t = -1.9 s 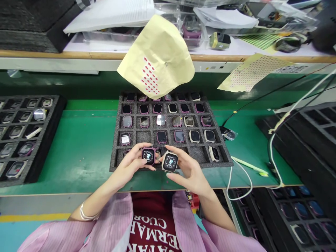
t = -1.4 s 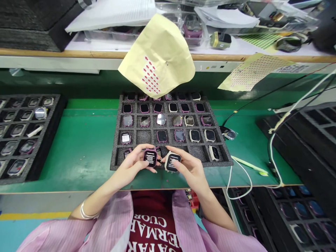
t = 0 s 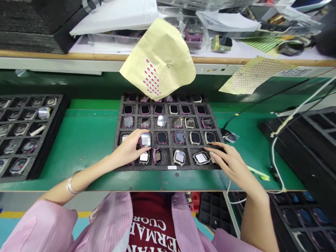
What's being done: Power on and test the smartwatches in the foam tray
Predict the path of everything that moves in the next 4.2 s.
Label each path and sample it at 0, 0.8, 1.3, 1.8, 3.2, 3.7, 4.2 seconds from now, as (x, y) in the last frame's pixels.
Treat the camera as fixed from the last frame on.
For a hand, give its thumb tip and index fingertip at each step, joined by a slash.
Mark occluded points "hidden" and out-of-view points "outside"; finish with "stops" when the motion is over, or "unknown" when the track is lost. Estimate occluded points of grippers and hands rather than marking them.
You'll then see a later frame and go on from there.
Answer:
purple smartwatch: (162, 138) (162, 138) (160, 143) (160, 127) stops
cream smartwatch: (213, 157) (214, 165) (234, 162) (197, 116) (197, 110) (195, 112) (199, 113)
left hand: (149, 147)/(150, 134) (141, 145)/(144, 140) (162, 145)/(159, 143) (164, 123)/(166, 120) (161, 133)/(166, 121) stops
right hand: (212, 156)/(205, 149) (209, 166)/(212, 163) (222, 162)/(226, 159) (196, 127)/(186, 117) (187, 135)/(180, 123) stops

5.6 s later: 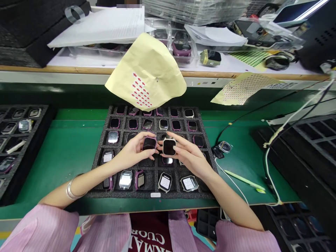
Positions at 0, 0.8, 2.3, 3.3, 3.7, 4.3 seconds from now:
purple smartwatch: (150, 145) (144, 151) (146, 154) (150, 148) (155, 149) (153, 155)
cream smartwatch: (169, 147) (170, 153) (170, 154) (171, 148) (172, 150) (173, 155)
right hand: (174, 147)/(167, 132) (171, 161)/(167, 145) (171, 160)/(166, 145) (174, 147)/(167, 134) (172, 150)/(168, 136) (177, 156)/(169, 140)

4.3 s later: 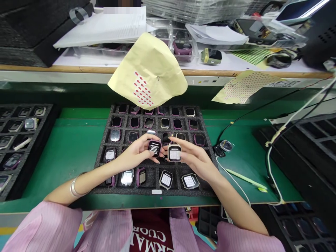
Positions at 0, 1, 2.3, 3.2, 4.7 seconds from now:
purple smartwatch: (154, 148) (153, 156) (141, 161) stops
cream smartwatch: (174, 153) (202, 193) stops
purple smartwatch: hidden (169, 155) (166, 168) (153, 141) (151, 141)
cream smartwatch: hidden (201, 158) (221, 177) (179, 143) (177, 144)
left hand: (157, 152)/(160, 140) (157, 157)/(155, 152) (171, 171)/(165, 163) (158, 146)/(162, 135) (156, 145)/(161, 134)
right hand: (178, 153)/(170, 137) (198, 153)/(200, 154) (220, 174)/(211, 167) (185, 142)/(175, 130) (180, 144)/(174, 132)

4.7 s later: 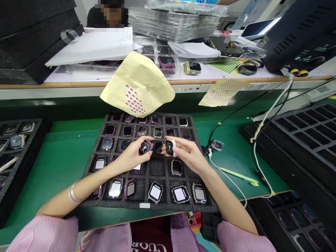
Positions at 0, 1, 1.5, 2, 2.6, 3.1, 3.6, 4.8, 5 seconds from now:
purple smartwatch: (145, 147) (151, 152) (153, 151) (153, 151) (154, 153) (153, 168) (152, 182) stops
cream smartwatch: (170, 148) (169, 149) (173, 147) (173, 148) (195, 169) (193, 177) (192, 185) stops
purple smartwatch: (107, 143) (107, 143) (107, 143) (107, 143) (107, 143) (107, 143) (108, 141) (132, 152) (131, 155)
cream smartwatch: (177, 167) (177, 167) (177, 167) (177, 167) (177, 167) (175, 168) (172, 169) (158, 159) (159, 161)
black foam grid tray: (149, 157) (149, 157) (149, 157) (149, 157) (149, 157) (149, 157) (148, 156) (145, 171) (145, 171)
left hand: (150, 151)/(154, 140) (153, 156)/(157, 144) (154, 155)/(159, 144) (156, 153)/(158, 144) (159, 157)/(160, 145) (160, 169)/(160, 159) (112, 143)/(107, 138) (139, 156)/(141, 144) (137, 159)/(141, 147)
right hand: (173, 148)/(166, 137) (173, 148)/(165, 138) (174, 150)/(169, 136) (174, 154)/(169, 136) (193, 175)/(188, 160) (172, 167)/(176, 165) (172, 171)/(172, 170) (161, 161)/(153, 147) (164, 165)/(154, 150)

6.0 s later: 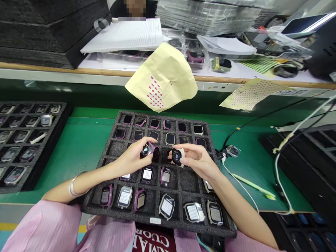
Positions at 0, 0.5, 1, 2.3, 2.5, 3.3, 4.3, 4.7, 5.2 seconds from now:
purple smartwatch: (147, 149) (148, 148) (142, 143) (155, 149) (155, 151) (154, 156) (123, 147) (119, 147) (113, 147)
cream smartwatch: (177, 156) (177, 156) (179, 155) (178, 152) (177, 154) (189, 181) stops
purple smartwatch: (139, 138) (139, 138) (139, 138) (139, 138) (139, 138) (139, 138) (139, 138) (135, 151) (141, 147)
purple smartwatch: (211, 155) (211, 155) (211, 155) (211, 155) (211, 155) (211, 155) (211, 160) (199, 151) (179, 153)
left hand: (152, 154)/(157, 143) (154, 154)/(158, 141) (149, 146)/(152, 134) (153, 152)/(160, 141) (154, 153)/(161, 143) (159, 154)/(161, 147) (127, 153)/(126, 136) (134, 148)/(132, 147) (146, 141)/(147, 143)
right hand: (180, 160)/(174, 146) (179, 160)/(173, 146) (179, 157)/(175, 144) (178, 154)/(174, 139) (176, 154)/(173, 139) (192, 188)/(183, 169) (212, 155)/(211, 152) (210, 148)/(203, 139) (189, 148)/(183, 139)

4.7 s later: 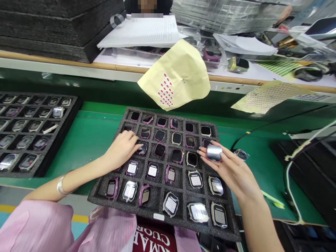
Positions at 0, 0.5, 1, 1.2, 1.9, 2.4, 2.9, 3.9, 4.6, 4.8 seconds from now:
purple smartwatch: (142, 148) (149, 144) (156, 143) (157, 144) (156, 143) (157, 144) (156, 145) (165, 148) stops
purple smartwatch: (214, 152) (198, 150) (185, 151) (186, 152) (189, 152) (189, 152) (194, 153) (188, 151) (204, 160) (217, 163)
left hand: (141, 145)/(139, 144) (155, 139)/(156, 141) (162, 148)/(164, 138) (162, 149)/(167, 136) (161, 149)/(166, 139) (161, 149)/(166, 140) (160, 150)/(166, 140) (165, 153)/(171, 141) (169, 153)/(171, 144) (168, 152)/(169, 145)
right hand: (220, 151)/(213, 141) (200, 149)/(193, 139) (187, 152)/(180, 141) (187, 153)/(181, 142) (189, 156)/(184, 143) (188, 153)/(183, 142) (195, 155)/(189, 143) (188, 152)/(183, 141) (202, 168)/(198, 147) (211, 169)/(209, 155)

